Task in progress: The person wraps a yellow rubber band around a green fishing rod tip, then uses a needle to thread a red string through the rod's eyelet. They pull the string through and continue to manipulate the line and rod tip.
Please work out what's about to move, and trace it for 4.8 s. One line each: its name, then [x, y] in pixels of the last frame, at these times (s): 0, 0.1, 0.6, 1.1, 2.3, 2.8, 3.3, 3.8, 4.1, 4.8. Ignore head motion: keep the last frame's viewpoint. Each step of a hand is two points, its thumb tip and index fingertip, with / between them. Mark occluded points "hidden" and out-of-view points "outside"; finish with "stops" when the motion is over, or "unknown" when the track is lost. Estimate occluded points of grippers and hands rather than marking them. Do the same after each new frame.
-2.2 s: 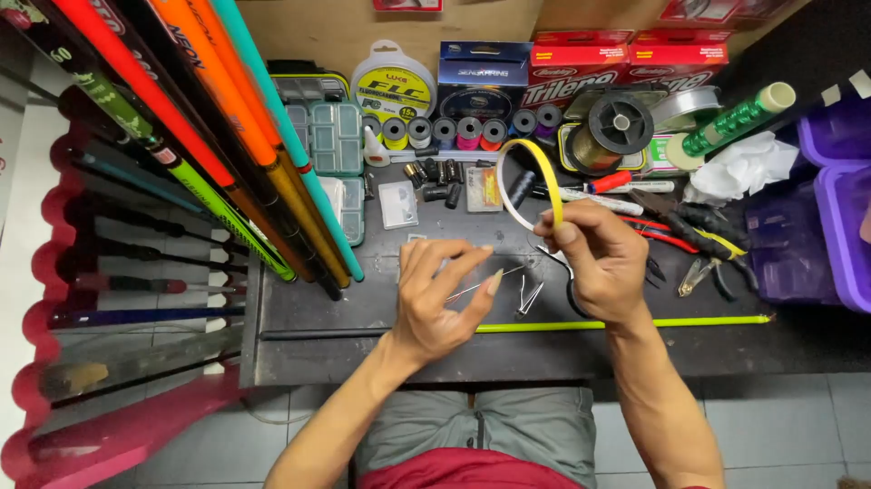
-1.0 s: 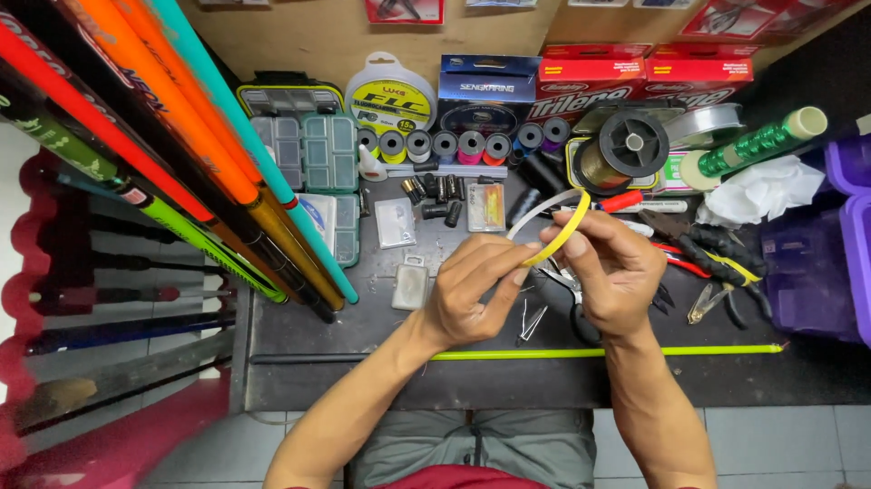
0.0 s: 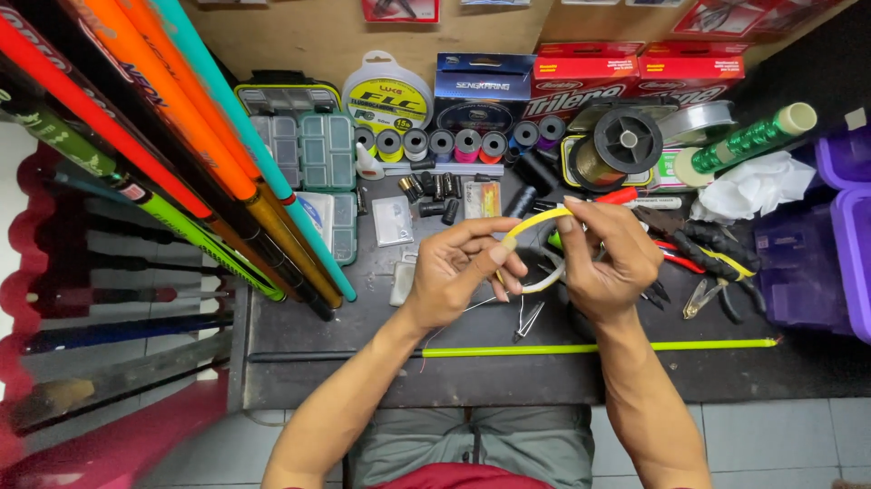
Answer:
yellow tape roll: [536, 250] [533, 249] [509, 237] [506, 230] [483, 220] [491, 222] [521, 370] [518, 438] [527, 432] [508, 453]
left hand: [503, 250]/[518, 225] [492, 242]/[524, 238] [425, 240]/[506, 193] [426, 243]/[497, 181] [518, 256]/[520, 246] [524, 261]/[526, 243] [566, 404]/[559, 316] [558, 473]/[508, 403] [538, 454]/[543, 393] [528, 468]/[542, 395]
right hand: [561, 211]/[568, 201] [560, 205]/[565, 194] [527, 238]/[518, 231] [546, 257]/[528, 273] [521, 259]/[551, 211] [527, 246]/[553, 227] [554, 344]/[573, 325] [565, 414]/[582, 414] [580, 384]/[598, 382] [547, 393]/[566, 375]

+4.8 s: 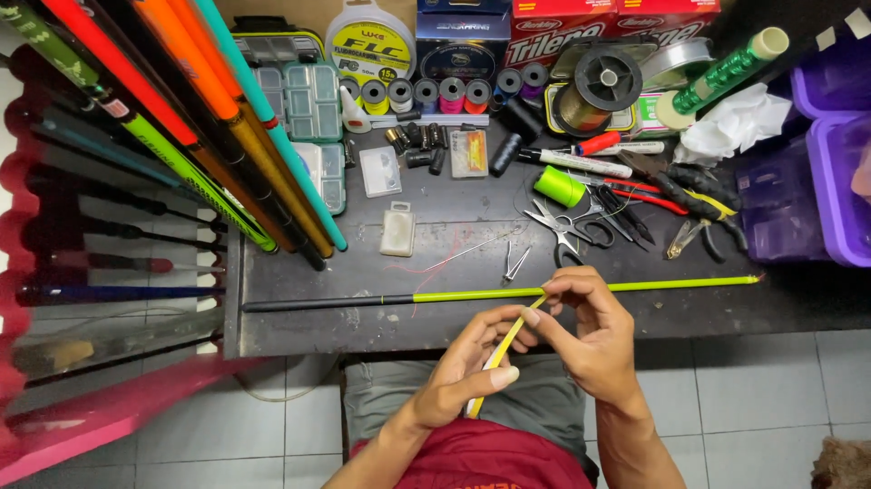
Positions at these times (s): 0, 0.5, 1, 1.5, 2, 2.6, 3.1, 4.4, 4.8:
yellow tape roll: [491, 367] [489, 368] [464, 367] [456, 360] [457, 362] [443, 349] [434, 359] [426, 384] [427, 384]
black thread snips: [625, 220] [625, 220] [634, 195] [645, 166] [648, 196] [673, 255] [516, 295] [508, 337] [508, 337]
left hand: [509, 373]/[524, 313] [499, 373]/[519, 313] [467, 358]/[494, 305] [458, 353]/[483, 299] [457, 352]/[486, 300] [432, 329]/[473, 283] [422, 355]/[468, 290] [393, 395]/[467, 333] [395, 397]/[472, 338]
right hand: [528, 314]/[546, 293] [524, 305]/[541, 284] [598, 201]/[613, 177] [637, 168]/[640, 150] [626, 191]/[635, 185] [685, 242]/[678, 219] [520, 295]/[491, 290] [505, 310]/[495, 351] [500, 310]/[500, 348]

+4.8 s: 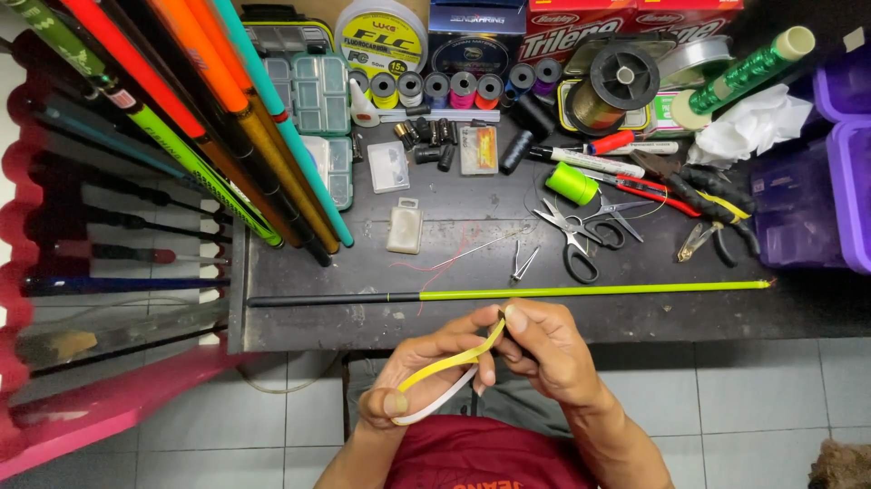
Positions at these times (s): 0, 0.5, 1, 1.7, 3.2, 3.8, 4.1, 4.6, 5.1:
yellow tape roll: [437, 387] [421, 381] [434, 376] [434, 381] [427, 376] [423, 378] [417, 371] [429, 368] [438, 378]
black thread snips: [517, 340] [520, 338] [507, 324] [503, 320] [495, 321] [489, 320] [519, 331] [633, 214] [644, 217]
small yellow tape piece: hidden hidden hidden hidden hidden hidden [474, 286] [492, 290] [510, 302]
left hand: [404, 401]/[483, 341] [377, 381]/[462, 336] [404, 380]/[477, 318] [399, 386]/[468, 329] [401, 377]/[472, 319] [397, 382]/[469, 324] [387, 372]/[446, 318] [392, 357]/[469, 306] [414, 364]/[491, 319]
right hand: [510, 312]/[509, 351] [529, 297]/[488, 349] [513, 311]/[488, 335] [510, 307]/[484, 332] [494, 308]/[486, 342] [497, 315]/[480, 339] [513, 326]/[488, 343] [617, 219]/[630, 194] [521, 313]/[513, 297]

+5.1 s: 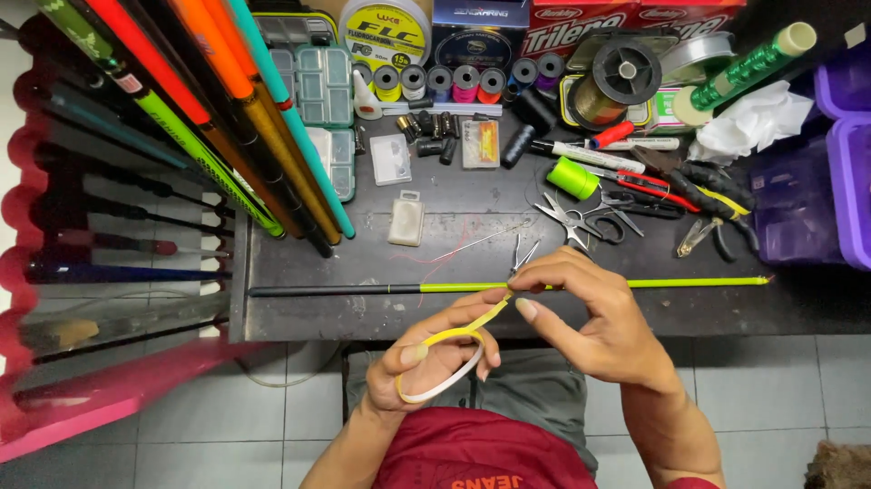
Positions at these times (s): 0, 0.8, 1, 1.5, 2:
yellow tape roll: [440, 365] [419, 370] [423, 366] [473, 328] [599, 229]
small yellow tape piece: [512, 291] [494, 300] [491, 288] [463, 236] [460, 237]
left hand: [416, 351]/[493, 309] [401, 361]/[468, 308] [401, 361]/[457, 299] [476, 366]/[441, 248] [422, 276]/[434, 228]
right hand: [523, 303]/[515, 286] [543, 288]/[559, 271] [522, 308]/[520, 278] [482, 384]/[477, 367] [586, 273]/[591, 274]

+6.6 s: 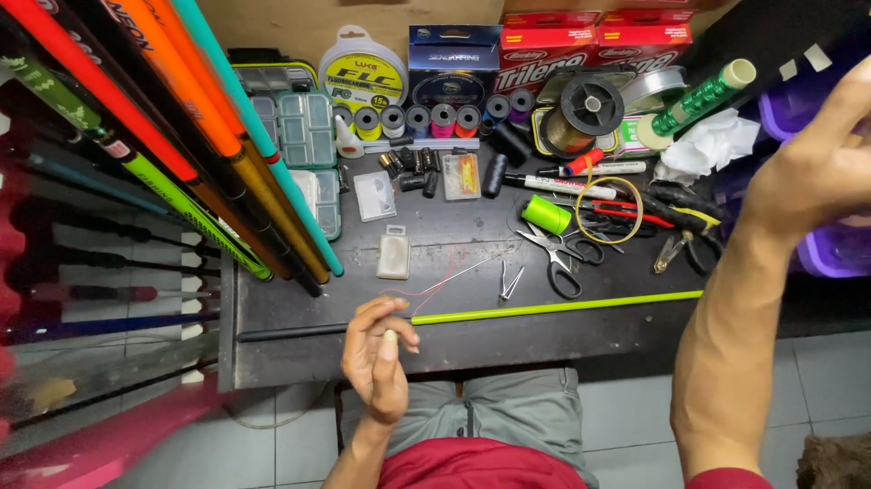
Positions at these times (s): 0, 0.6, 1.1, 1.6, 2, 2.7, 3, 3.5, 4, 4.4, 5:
green and black fishing rod: [497, 311] [497, 311] [497, 311] [504, 309] [506, 314] [517, 367] [499, 379] [433, 448] [408, 456] [476, 354] [466, 352]
small yellow tape piece: hidden [489, 287] [520, 281] [660, 287] [728, 326] [597, 288] [527, 286] [530, 292] [534, 300] [537, 307] [507, 301]
left hand: [386, 339]/[393, 306] [406, 323]/[455, 277] [426, 319]/[454, 275] [495, 321]/[485, 302] [493, 316]/[480, 311] [447, 409]/[440, 397] [443, 451]/[429, 430] [489, 336]/[464, 300] [494, 308]/[492, 294] [506, 328]/[498, 306] [487, 323]/[481, 295]
right hand: [855, 83]/[864, 75] [506, 292]/[504, 271] [534, 287]/[541, 264] [669, 305]/[674, 296] [745, 339]/[742, 331] [650, 316]/[611, 293] [574, 304]/[536, 308] [468, 379]/[434, 392] [469, 391]/[457, 381] [576, 333]/[575, 304] [548, 321]/[553, 293]

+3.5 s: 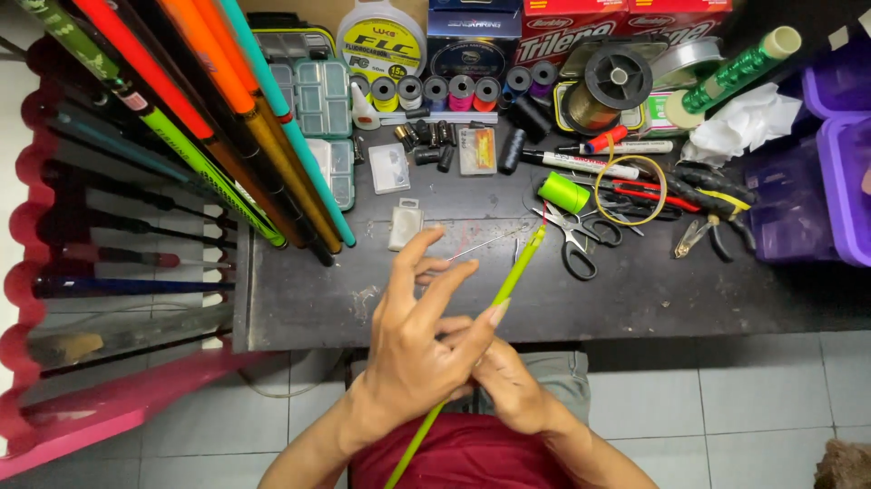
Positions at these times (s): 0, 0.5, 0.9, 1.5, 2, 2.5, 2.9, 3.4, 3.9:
green and black fishing rod: [433, 414] [408, 420] [480, 324] [470, 321] [471, 316] [474, 317] [472, 320] [476, 324] [490, 346]
small yellow tape piece: [541, 268] [544, 275] [546, 281] [515, 273] [512, 267] [512, 265] [511, 265] [518, 270] [536, 289]
left hand: [495, 307]/[471, 269] [501, 278]/[500, 265] [512, 299]/[505, 277] [493, 293]/[488, 264] [487, 289]/[488, 262] [488, 287]/[490, 263] [488, 290]/[487, 263] [500, 301]/[476, 258] [519, 326]/[500, 272]
right hand: [472, 350]/[438, 363] [473, 364]/[462, 354] [585, 308]/[586, 280] [556, 294]/[564, 266] [552, 290]/[561, 262] [554, 288]/[560, 260] [556, 289]/[562, 258] [534, 285]/[532, 259] [525, 303]/[547, 302]

